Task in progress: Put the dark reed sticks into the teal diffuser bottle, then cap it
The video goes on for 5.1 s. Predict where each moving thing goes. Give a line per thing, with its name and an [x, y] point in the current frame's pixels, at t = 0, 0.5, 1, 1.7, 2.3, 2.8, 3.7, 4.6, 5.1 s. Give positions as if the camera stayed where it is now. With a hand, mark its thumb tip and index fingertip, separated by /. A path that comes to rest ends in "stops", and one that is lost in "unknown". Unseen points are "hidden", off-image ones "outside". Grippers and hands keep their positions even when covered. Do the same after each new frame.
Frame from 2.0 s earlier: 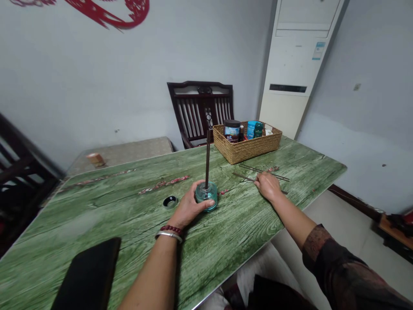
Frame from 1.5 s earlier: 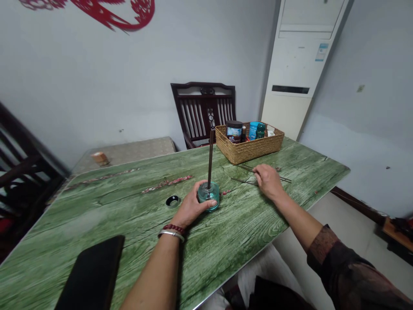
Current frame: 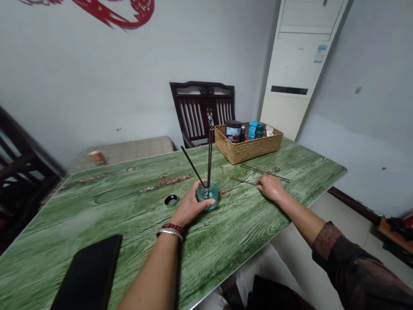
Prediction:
dark reed stick: [257, 184] [252, 164] [220, 145] [214, 169] stops
dark reed stick: [266, 173] [266, 173] [266, 173] [266, 173] [265, 175] [251, 159] [214, 150] [221, 160] [221, 160]
dark reed stick: [267, 175] [267, 175] [267, 175] [267, 175] [267, 175] [267, 175] [267, 175] [256, 180] [252, 162]
right hand: [259, 186]/[259, 186] [253, 167]/[252, 165] [215, 156]/[219, 155] [241, 172]/[238, 171] [263, 175]/[260, 175] [251, 160]/[248, 158] [212, 164]/[214, 164] [258, 180]/[258, 181] [250, 163]/[251, 162]

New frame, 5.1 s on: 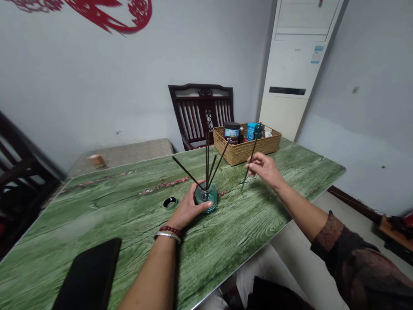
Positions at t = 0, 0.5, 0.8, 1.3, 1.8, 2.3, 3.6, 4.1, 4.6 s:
teal glass diffuser bottle: [206, 199] [206, 199] [206, 199] [206, 199] [201, 189] [198, 167] [202, 166] [205, 172] [228, 202]
dark reed stick: [206, 161] [206, 161] [206, 161] [206, 161] [197, 154] [191, 137] [192, 138] [195, 144] [224, 156]
dark reed stick: [208, 161] [208, 161] [208, 161] [208, 161] [198, 154] [191, 137] [194, 138] [195, 145] [225, 157]
dark reed stick: [188, 173] [188, 173] [188, 173] [188, 173] [183, 163] [183, 143] [185, 144] [186, 149] [218, 157]
dark reed stick: [212, 171] [212, 171] [212, 171] [212, 171] [196, 162] hidden hidden hidden hidden
dark reed stick: [219, 163] [219, 163] [219, 163] [219, 163] [212, 153] [203, 138] [201, 141] [208, 147] [234, 157]
dark reed stick: [249, 164] [223, 154] [218, 162] [202, 166] [191, 159] [188, 140] [190, 141] [191, 147] [220, 155]
left hand: [212, 203]/[206, 182] [213, 204]/[208, 184] [213, 204]/[208, 184] [213, 204]/[208, 185] [208, 192]/[200, 180] [204, 167]/[193, 160] [188, 170]/[177, 164] unknown
right hand: [247, 164]/[248, 164] [213, 166]/[219, 166] [211, 170]/[214, 168] [205, 181]/[204, 180] [224, 188]/[222, 184] [222, 188]/[220, 185] [227, 176]/[225, 174] [201, 179]/[213, 155] [217, 166]/[215, 178]

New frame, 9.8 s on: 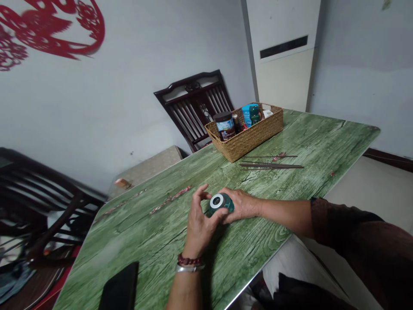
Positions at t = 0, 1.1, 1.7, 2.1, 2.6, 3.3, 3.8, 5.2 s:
teal glass diffuser bottle: [222, 205] [218, 204] [214, 210] [214, 210] [214, 210] [214, 210] [214, 210] [212, 206]
ring-shaped bottle cap: [217, 201] [212, 200] [208, 201] stops
left hand: [223, 209]/[205, 185] [219, 204]/[206, 191] [159, 248]/[169, 258] [190, 245]/[187, 254] [204, 247]/[190, 257] [205, 235]/[196, 249] [194, 231]/[190, 242] [182, 207]/[192, 187]
right hand: [221, 225]/[217, 198] [216, 224]/[213, 197] [233, 185]/[244, 188] [249, 207]/[259, 209] [246, 219]/[259, 216] [237, 207]/[253, 211] [233, 206]/[248, 210] [216, 225]/[209, 199]

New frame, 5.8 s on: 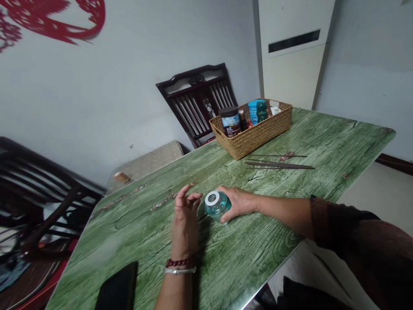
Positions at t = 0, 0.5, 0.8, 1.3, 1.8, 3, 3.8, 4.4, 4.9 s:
ring-shaped bottle cap: [212, 198] [212, 198] [186, 199] [188, 207] [189, 215] stops
dark reed stick: [280, 165] [280, 165] [280, 165] [280, 165] [280, 165] [209, 161] [197, 173] stops
left hand: [179, 205]/[191, 186] [207, 205]/[197, 183] [198, 203]/[182, 193] [195, 205]/[191, 196] [227, 215]/[213, 189] [228, 217]/[218, 192] stops
right hand: [222, 225]/[213, 197] [221, 225]/[213, 197] [221, 225]/[213, 198] [222, 225]/[213, 198] [250, 170]/[244, 166] [206, 178]/[212, 175] [274, 162]/[275, 160] [272, 167]/[272, 166] [266, 161]/[264, 161]

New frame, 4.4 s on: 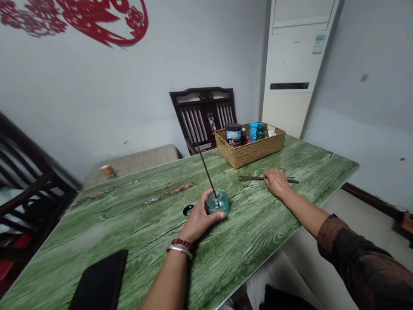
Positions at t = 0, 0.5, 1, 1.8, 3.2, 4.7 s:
dark reed stick: [265, 178] [264, 171] [239, 152] [205, 169] stops
dark reed stick: hidden hidden hidden [267, 177] [237, 146] [203, 165]
right hand: [266, 179]/[265, 178] [262, 170]/[260, 171] [237, 155]/[240, 154] [259, 163]/[257, 164] [232, 157]/[234, 157] [267, 177]/[267, 179]

